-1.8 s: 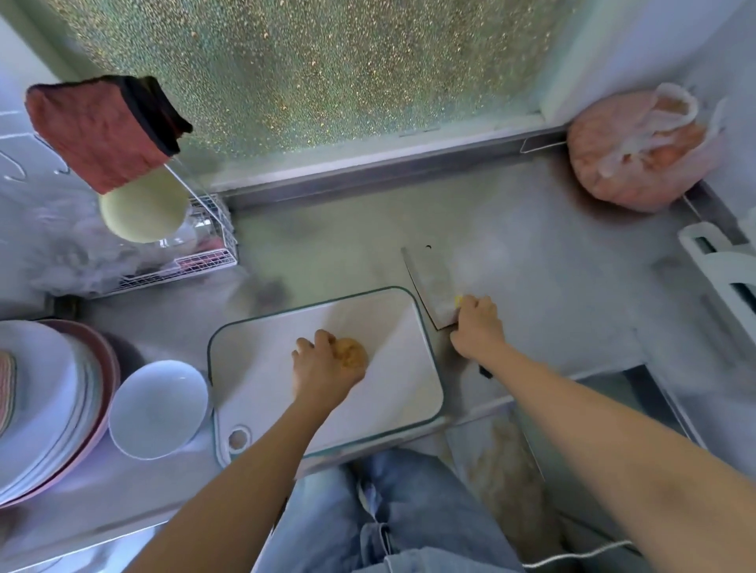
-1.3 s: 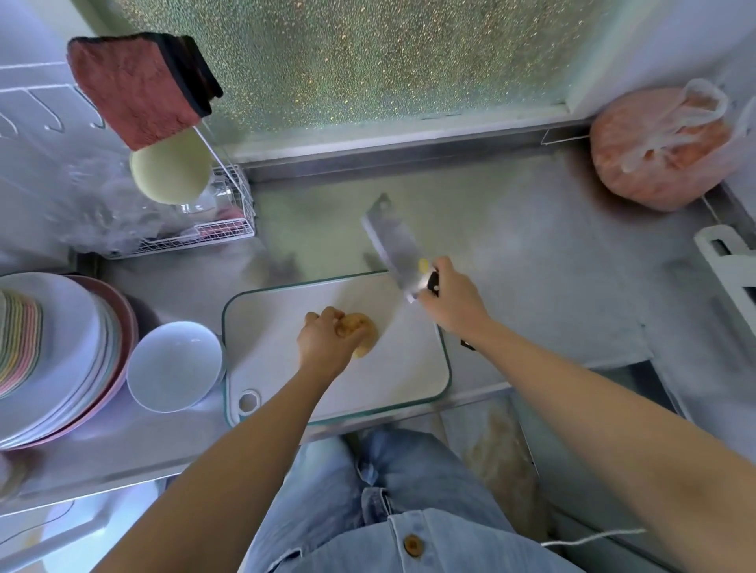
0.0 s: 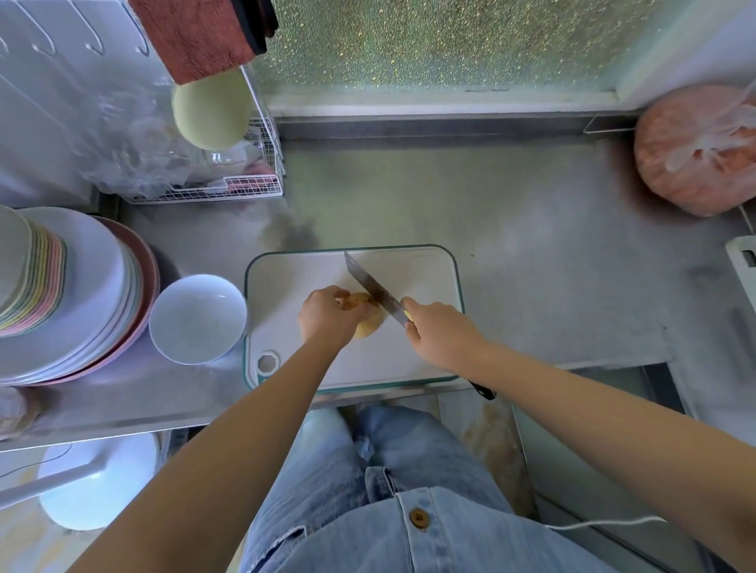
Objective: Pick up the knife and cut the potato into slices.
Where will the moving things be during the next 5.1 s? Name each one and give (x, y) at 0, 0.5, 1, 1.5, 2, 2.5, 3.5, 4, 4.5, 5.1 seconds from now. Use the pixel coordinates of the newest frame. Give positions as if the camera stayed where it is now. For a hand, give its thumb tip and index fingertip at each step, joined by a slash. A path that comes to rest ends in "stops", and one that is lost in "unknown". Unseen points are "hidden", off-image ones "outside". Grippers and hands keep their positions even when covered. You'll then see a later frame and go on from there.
kitchen cleaver with black handle: (383, 295) (382, 285) (382, 289) (376, 281) (383, 293) (374, 283) (369, 284) (381, 293) (367, 290) (376, 291)
right hand: (409, 317)/(404, 302) (399, 309)/(400, 294) (409, 310)/(405, 302) (394, 305)/(396, 290) (412, 314)/(409, 302) (394, 308)/(396, 297) (394, 311)/(400, 302) (410, 315)/(415, 314) (391, 315)/(396, 308) (406, 313)/(412, 311)

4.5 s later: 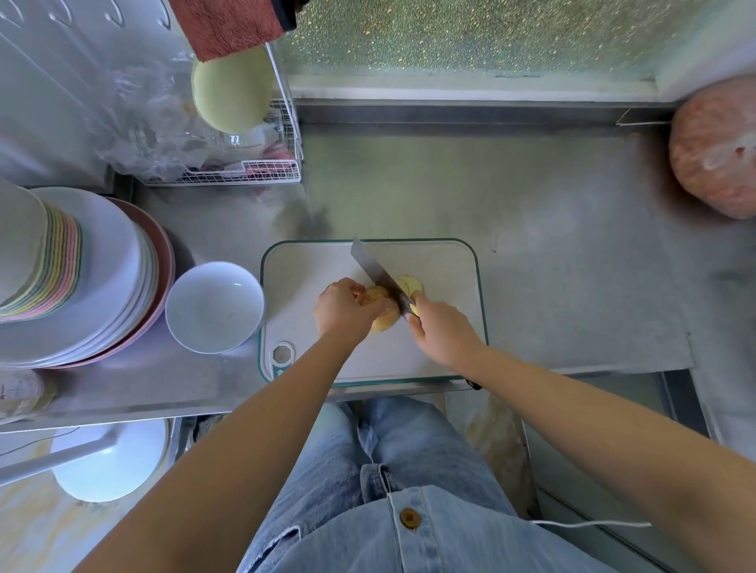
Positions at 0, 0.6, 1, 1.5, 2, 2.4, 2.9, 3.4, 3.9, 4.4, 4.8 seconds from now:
kitchen cleaver with black handle: (389, 285) (400, 287) (390, 288) (397, 283) (400, 292) (387, 288) (388, 284) (394, 299) (383, 293) (392, 296) (378, 294)
left hand: (388, 296)/(365, 289) (387, 296)/(365, 289) (388, 298)/(365, 290) (382, 296)/(361, 289) (383, 297)/(362, 289) (382, 304)/(361, 289) (390, 315)/(359, 301) (380, 308)/(360, 302) stops
right hand: (410, 310)/(415, 303) (426, 310)/(433, 308) (411, 318)/(415, 311) (425, 307)/(430, 303) (421, 318)/(425, 314) (405, 318)/(409, 313) (410, 310)/(413, 298) (416, 322)/(420, 313) (405, 319)/(412, 316) (417, 321)/(421, 313) (401, 322)/(404, 316)

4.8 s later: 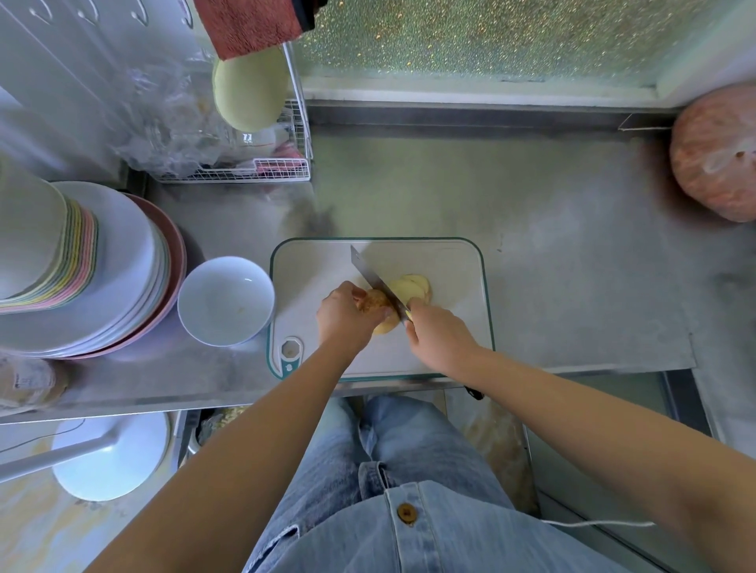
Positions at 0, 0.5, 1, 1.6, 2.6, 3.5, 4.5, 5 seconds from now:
kitchen cleaver with black handle: (386, 291) (394, 278) (391, 293) (389, 277) (396, 296) (385, 286) (376, 299) (374, 301)
left hand: (389, 304)/(364, 292) (382, 305)/(364, 297) (383, 304)/(364, 297) (385, 305)/(368, 298) (384, 304)/(366, 297) (381, 303)/(364, 294) (377, 318)/(352, 291) (361, 283)/(357, 291)
right hand: (409, 318)/(412, 312) (417, 305)/(420, 294) (414, 318)/(418, 312) (409, 306)/(413, 297) (422, 319)/(427, 315) (405, 314)/(410, 306) (401, 322)/(402, 300) (400, 328)/(385, 291)

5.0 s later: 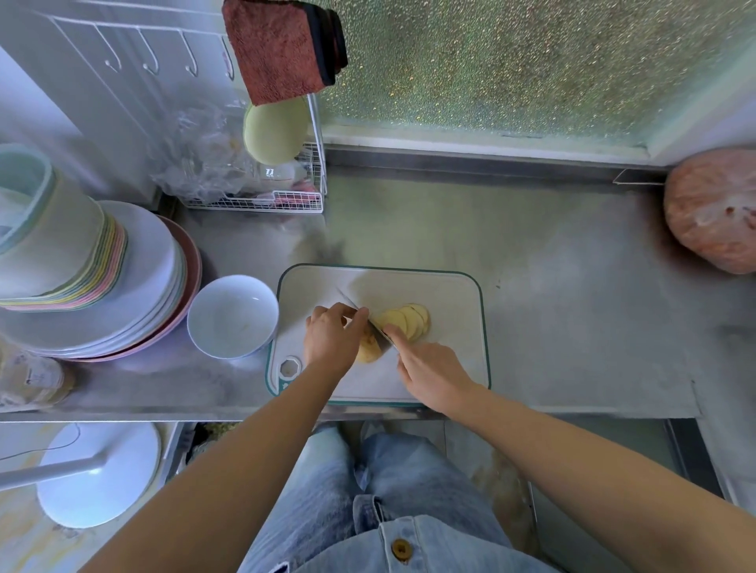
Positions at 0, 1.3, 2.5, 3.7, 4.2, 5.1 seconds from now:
kitchen cleaver with black handle: (372, 325) (385, 322) (373, 304) (361, 314) (370, 309) (367, 317)
left hand: (361, 307)/(357, 315) (377, 348)/(350, 313) (363, 330)/(348, 325) (364, 333)/(347, 328) stops
right hand: (396, 352)/(383, 316) (409, 342)/(405, 321) (401, 326)/(394, 310) (383, 341)/(384, 329) (395, 332)/(396, 327) (394, 343)/(394, 334)

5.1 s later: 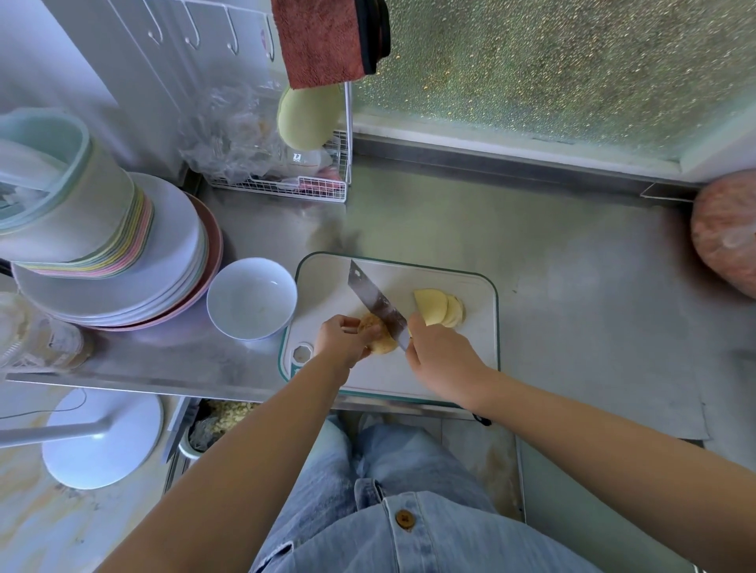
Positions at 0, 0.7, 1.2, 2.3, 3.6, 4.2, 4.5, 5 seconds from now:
kitchen cleaver with black handle: (385, 311) (385, 312) (372, 309) (398, 304) (393, 296) (384, 298) (385, 303) (392, 301)
potato: (378, 334) (377, 333) (376, 334) (382, 338) (381, 335) (364, 330) (354, 333) (380, 325)
left hand: (378, 327)/(365, 325) (378, 327)/(363, 323) (378, 327)/(364, 324) (377, 286)/(378, 317) (360, 255)/(374, 290) (376, 333)/(350, 316) (367, 339)/(340, 315) (395, 332)/(364, 301)
right hand: (410, 339)/(411, 329) (412, 339)/(426, 355) (396, 338)/(404, 341) (423, 336)/(423, 316) (412, 320)/(409, 320) (405, 326)/(409, 333) (415, 332)/(412, 334) (421, 332)/(420, 337)

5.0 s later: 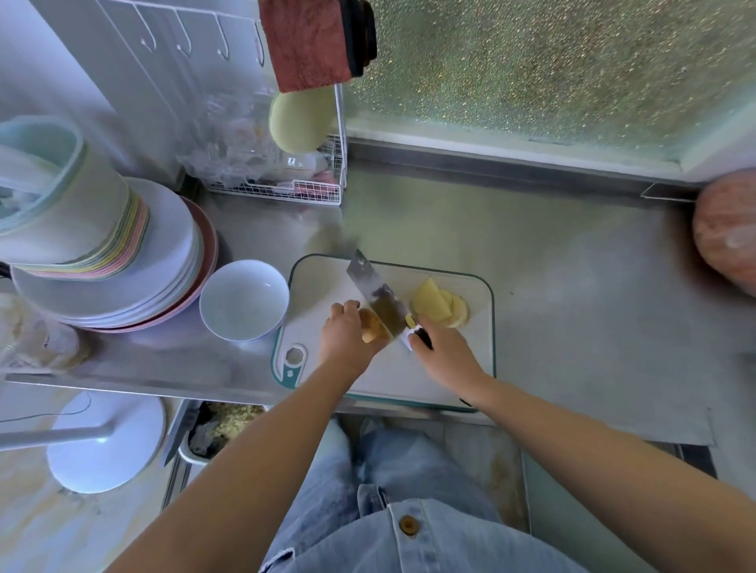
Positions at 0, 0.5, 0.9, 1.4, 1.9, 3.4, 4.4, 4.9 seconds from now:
kitchen cleaver with black handle: (384, 302) (380, 297) (382, 302) (383, 311) (377, 319) (365, 306) (371, 312) (374, 312)
left hand: (388, 334)/(357, 303) (367, 320)/(356, 321) stops
right hand: (413, 334)/(412, 338) (401, 318)/(405, 327) (408, 325)/(419, 336) (409, 330)/(413, 339) (404, 348)/(409, 352) (388, 334)/(394, 333) (395, 338)/(397, 329) (400, 339)/(400, 329)

